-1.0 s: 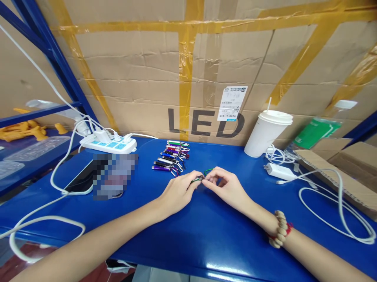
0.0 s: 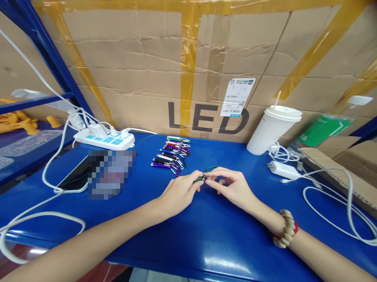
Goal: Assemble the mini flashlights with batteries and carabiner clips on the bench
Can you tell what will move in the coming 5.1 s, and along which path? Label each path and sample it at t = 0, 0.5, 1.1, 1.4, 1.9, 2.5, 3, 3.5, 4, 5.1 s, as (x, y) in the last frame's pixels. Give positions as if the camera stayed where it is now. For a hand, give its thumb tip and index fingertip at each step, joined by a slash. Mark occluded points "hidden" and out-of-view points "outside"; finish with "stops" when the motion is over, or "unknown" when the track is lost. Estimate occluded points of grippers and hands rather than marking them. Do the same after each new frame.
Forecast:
green mini flashlight: (199, 179) (202, 180) (204, 187) (201, 184) (201, 181) (198, 179) (197, 181) (198, 181) (199, 179) (202, 188)
left hand: (201, 181)/(203, 186) (202, 181)/(203, 189) (202, 189)/(208, 191) (201, 185)/(205, 185) (203, 185)/(208, 179) (201, 179)/(207, 177) (202, 182)/(209, 181) (204, 183)/(206, 188) (202, 181)/(205, 183) (202, 188)/(209, 189)
right hand: (206, 182)/(201, 175) (208, 183)/(207, 181) (205, 189)/(209, 194) (204, 188)/(210, 190) (206, 184)/(212, 187) (207, 182)/(204, 174) (208, 185)/(203, 179) (208, 184)/(204, 179) (207, 185)/(207, 181) (206, 193)/(210, 195)

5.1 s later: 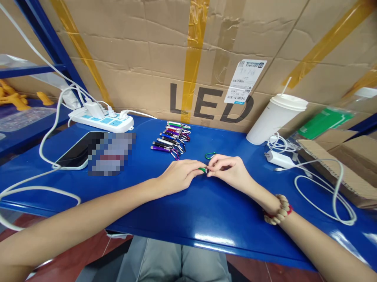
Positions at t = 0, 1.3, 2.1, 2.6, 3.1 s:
green mini flashlight: (202, 170) (196, 163) (202, 158) (209, 159) (234, 187)
left hand: (201, 170)/(208, 172) (202, 164)/(205, 164) (211, 162)/(210, 158) (223, 164)/(214, 157) (251, 185)/(240, 176)
right hand: (206, 174)/(209, 176) (205, 163)/(208, 166) (212, 159)/(212, 159) (261, 139)/(258, 139) (351, 152)/(357, 147)

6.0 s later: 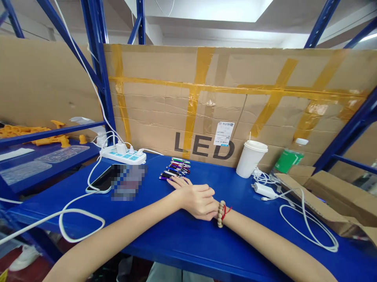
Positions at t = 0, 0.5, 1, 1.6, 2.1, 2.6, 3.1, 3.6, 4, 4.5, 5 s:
purple mini flashlight with clip: (167, 179) (203, 192) (202, 184) (202, 183) (205, 184) (202, 189) (203, 189) (203, 189) (200, 185) (201, 187) (203, 181)
left hand: (218, 211)/(208, 205) (199, 178)/(200, 176) (196, 184)/(197, 174) (199, 184)/(199, 183) (198, 173)/(200, 175) (196, 169)/(201, 177) (196, 170)/(201, 179) (195, 174)/(202, 181) (194, 173)/(201, 178) (202, 178)/(205, 183) (206, 165)/(214, 176)

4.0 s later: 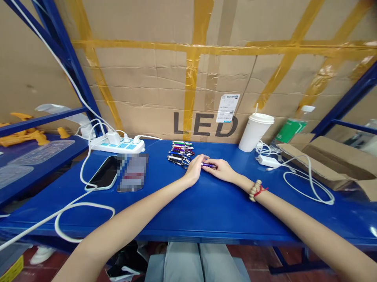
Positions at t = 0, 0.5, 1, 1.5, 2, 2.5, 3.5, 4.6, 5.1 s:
purple mini flashlight with clip: (208, 165) (235, 168) (264, 167) (258, 172) (251, 182) (247, 185) (253, 189) (243, 166) (282, 190)
black mini flashlight with clip: (176, 161) (176, 161) (176, 161) (176, 161) (176, 161) (176, 161) (176, 161) (199, 167) (208, 162)
left hand: (202, 155)/(210, 159) (213, 159)/(216, 164) (215, 145)/(225, 155) (211, 147)/(221, 154) (212, 148)/(221, 158) (213, 149)/(220, 160) (211, 152)/(214, 157) (197, 172)/(196, 169) (213, 168)/(209, 166)
right hand: (204, 168)/(202, 166) (208, 170)/(202, 165) (217, 165)/(211, 162) (216, 166)/(211, 163) (216, 168)/(211, 164) (214, 170)/(212, 167) (216, 169)/(213, 166) (224, 159)/(224, 156) (216, 165)/(210, 163)

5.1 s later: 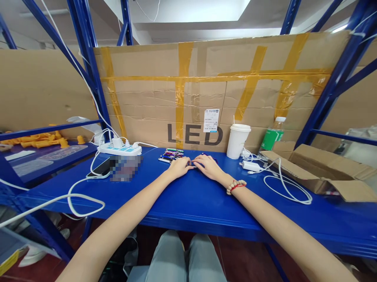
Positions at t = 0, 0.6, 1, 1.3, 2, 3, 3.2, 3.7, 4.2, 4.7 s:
black mini flashlight with clip: (191, 163) (194, 162) (195, 163) (198, 165) stops
left hand: (193, 166)/(191, 166) (192, 159)/(189, 163) (194, 160)/(193, 163) (194, 156)/(194, 162) (187, 151)/(192, 160) stops
right hand: (195, 163)/(192, 163) (197, 163)/(194, 163) (194, 166)/(192, 166) (193, 165)/(193, 169) stops

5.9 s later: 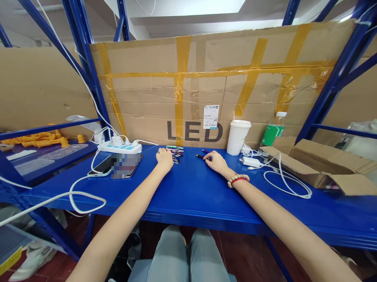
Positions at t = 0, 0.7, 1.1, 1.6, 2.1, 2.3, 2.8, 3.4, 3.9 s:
silver mini flashlight with clip: hidden (184, 163) (194, 163) (192, 163) (194, 159) (194, 158) (196, 158) (196, 158) (199, 159)
left hand: (170, 157)/(171, 153) (183, 164)/(185, 162) (196, 165)/(196, 163) (192, 163)/(189, 162) (195, 159)/(195, 159) (195, 159)/(194, 158) (194, 158)/(194, 159) (193, 159)/(195, 158) (191, 155)/(195, 154)
right hand: (208, 160)/(204, 160) (207, 159)/(206, 155) (197, 159)/(194, 161) (197, 161)/(196, 162) (194, 160)/(193, 163) stops

